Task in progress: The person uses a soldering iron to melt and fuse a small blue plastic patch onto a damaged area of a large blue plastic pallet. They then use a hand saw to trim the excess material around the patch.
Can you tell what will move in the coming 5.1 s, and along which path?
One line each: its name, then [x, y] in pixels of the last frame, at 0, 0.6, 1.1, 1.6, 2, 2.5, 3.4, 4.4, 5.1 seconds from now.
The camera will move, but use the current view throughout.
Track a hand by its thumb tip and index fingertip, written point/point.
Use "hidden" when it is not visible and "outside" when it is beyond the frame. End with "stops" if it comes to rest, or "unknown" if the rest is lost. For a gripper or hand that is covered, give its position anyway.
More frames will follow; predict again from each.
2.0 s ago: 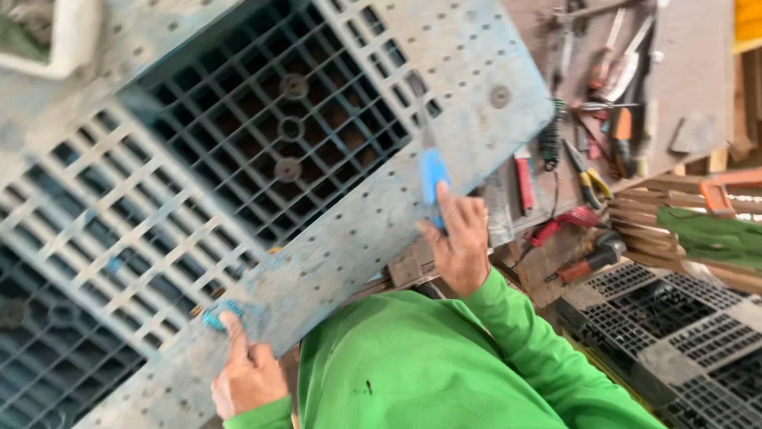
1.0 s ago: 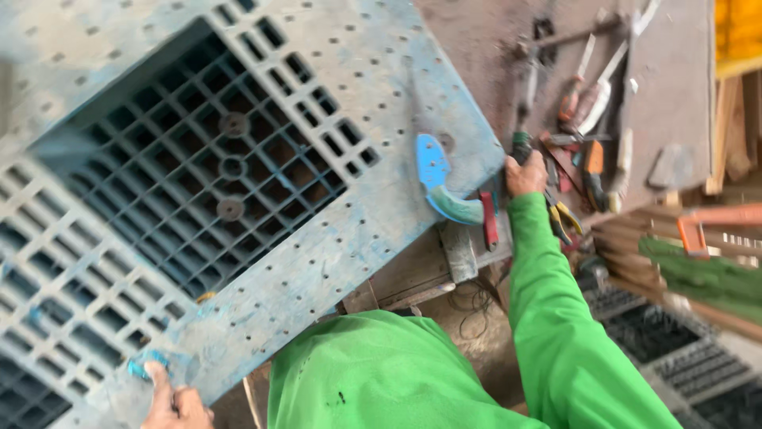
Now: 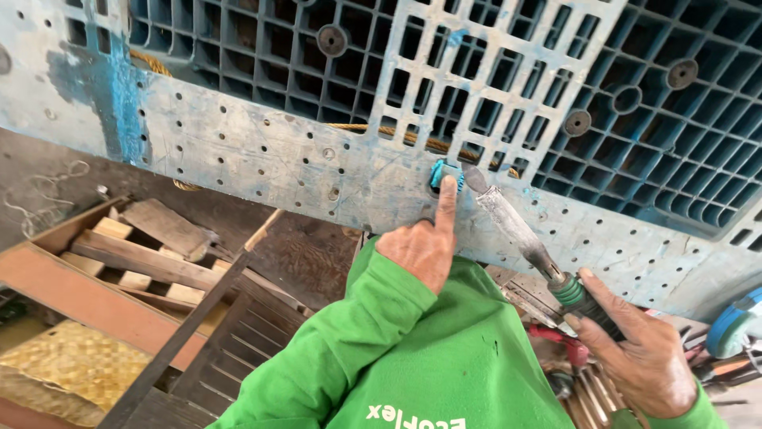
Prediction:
soldering iron with green and black handle: [552, 274] [567, 269] [578, 266] [581, 266] [580, 263] [589, 275] [584, 263] [584, 261] [578, 270]
left hand: [438, 238]/[440, 177] [446, 241]/[451, 181] [449, 241]/[453, 181] [453, 240]/[453, 182] [454, 241]/[454, 182] [457, 237]/[455, 180] [460, 236]/[455, 178] [457, 235]/[452, 185] [458, 227]/[449, 181]
right hand: [577, 327]/[590, 277] [593, 316]/[597, 263] [600, 312]/[611, 254] [599, 312]/[613, 254] [601, 307]/[613, 248] [615, 322]/[621, 266] [604, 304]/[615, 247] [603, 303]/[614, 246] [599, 312]/[606, 259]

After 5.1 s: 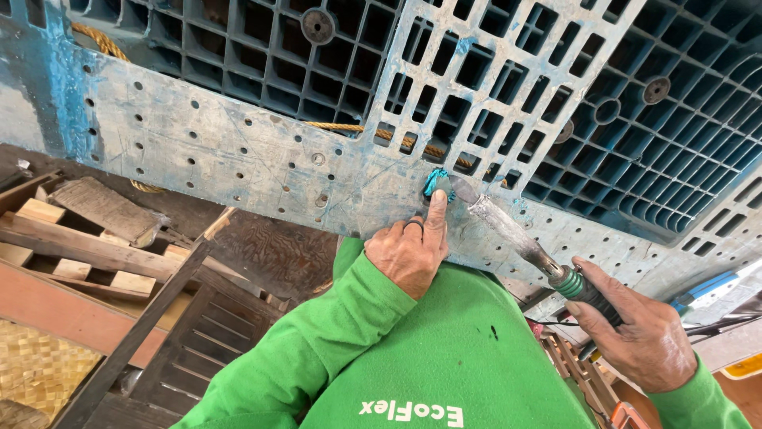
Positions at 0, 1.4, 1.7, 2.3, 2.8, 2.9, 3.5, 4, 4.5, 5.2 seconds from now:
soldering iron with green and black handle: [554, 272] [551, 250] [549, 249] [547, 263] [547, 265] [546, 264] [524, 274] [509, 274] [505, 271] [503, 284]
left hand: [443, 234]/[437, 189] [431, 234]/[438, 190] [434, 235]/[438, 190] [437, 227]/[434, 182] [436, 230]/[437, 184] [437, 230]/[438, 185] [437, 232]/[440, 185] [428, 230]/[438, 187] [432, 230]/[438, 187] [419, 230]/[437, 189]
right hand: [574, 312]/[580, 262] [569, 286]/[577, 237] [566, 286]/[575, 238] [562, 303]/[571, 262] [558, 302]/[567, 259] [557, 302]/[569, 258] [536, 311]/[557, 269] [518, 307]/[540, 268] [512, 307]/[534, 268] [513, 317]/[528, 285]

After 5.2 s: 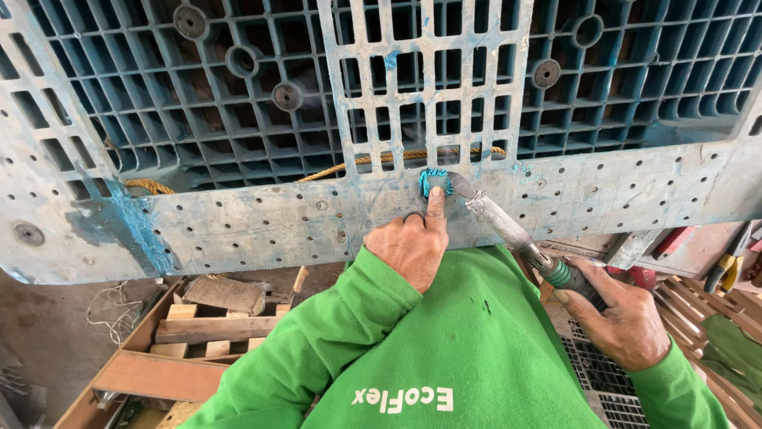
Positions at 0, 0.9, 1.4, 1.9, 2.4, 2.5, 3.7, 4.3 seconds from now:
soldering iron with green and black handle: [543, 262] [560, 244] [538, 236] [510, 239] [482, 254] [472, 264] [431, 258] [431, 256]
left hand: [431, 233]/[435, 190] [428, 233]/[435, 193] [421, 211]/[420, 189] [425, 207]/[428, 179] [444, 112]/[462, 94] [453, 102]/[471, 87] [462, 107]/[485, 109] [454, 111]/[472, 128]
right hand: [563, 295]/[573, 256] [582, 277]/[587, 229] [559, 268]/[565, 222] [522, 275]/[541, 234] [484, 285]/[506, 257] [472, 295]/[493, 267] [424, 293]/[449, 265] [422, 288]/[451, 263]

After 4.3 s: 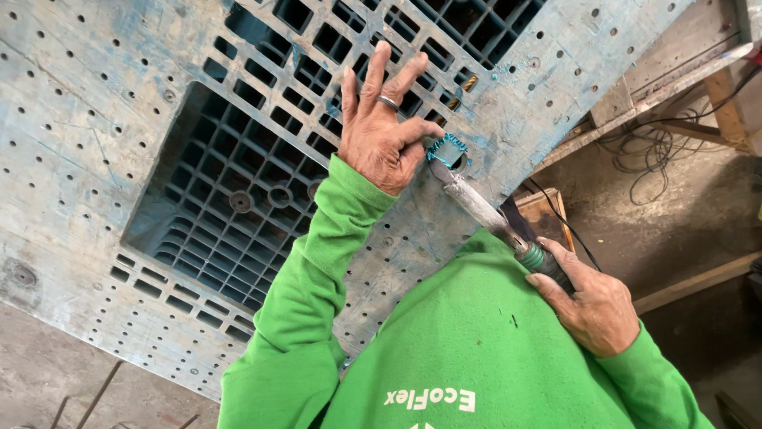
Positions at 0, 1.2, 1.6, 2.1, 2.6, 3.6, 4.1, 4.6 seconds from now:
soldering iron with green and black handle: [519, 245] [522, 247] [528, 259] [526, 252] [529, 251] [533, 267] [529, 256] [535, 253]
left hand: [416, 138]/[438, 136] [413, 135]/[433, 138] [410, 137]/[431, 135] [409, 139]/[430, 139] [407, 138]/[430, 136] [416, 152]/[436, 152] stops
right hand: [531, 280]/[546, 238] [536, 282]/[548, 238] [542, 296]/[555, 253] [541, 289]/[553, 246] [539, 290]/[551, 241] [546, 302]/[557, 261] [543, 291]/[555, 250] [548, 288]/[564, 246]

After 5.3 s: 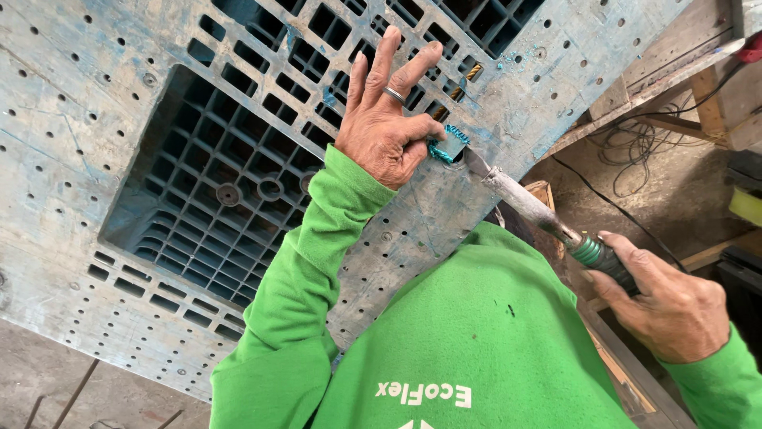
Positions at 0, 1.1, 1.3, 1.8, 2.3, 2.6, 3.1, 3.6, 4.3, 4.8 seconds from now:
soldering iron with green and black handle: [570, 238] [579, 236] [557, 253] [543, 252] [551, 270] [526, 267] [506, 262] [510, 266] [527, 255] [526, 246]
left hand: [417, 140]/[435, 143] [418, 143]/[434, 145] [418, 143]/[435, 145] [419, 143]/[437, 147] [378, 91]/[367, 88] [376, 87]/[366, 78] [376, 85]/[368, 71] [381, 87]/[372, 69] [388, 93]/[378, 74] [386, 93]/[377, 77]
right hand: [594, 279]/[610, 233] [603, 276]/[615, 227] [578, 293]/[591, 245] [556, 287]/[572, 242] [558, 319]/[563, 282] [556, 294]/[531, 296] [538, 286]/[511, 282] [549, 287]/[521, 288] [561, 290]/[535, 260] [558, 283]/[540, 254]

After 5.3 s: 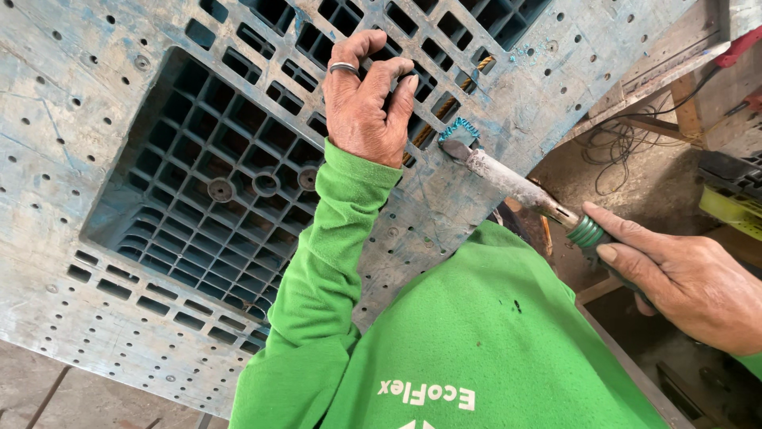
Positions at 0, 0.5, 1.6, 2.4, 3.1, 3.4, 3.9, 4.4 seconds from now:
soldering iron with green and black handle: [568, 219] [565, 232] [555, 220] [558, 212] [543, 241] [530, 242] [537, 231] [544, 231]
right hand: [606, 254]/[598, 212] [597, 272]/[595, 220] [582, 261]/[578, 198] [588, 261]/[583, 195] [565, 293]/[564, 231] [554, 291]/[550, 223] [560, 285]/[560, 218] [561, 290]/[571, 221]

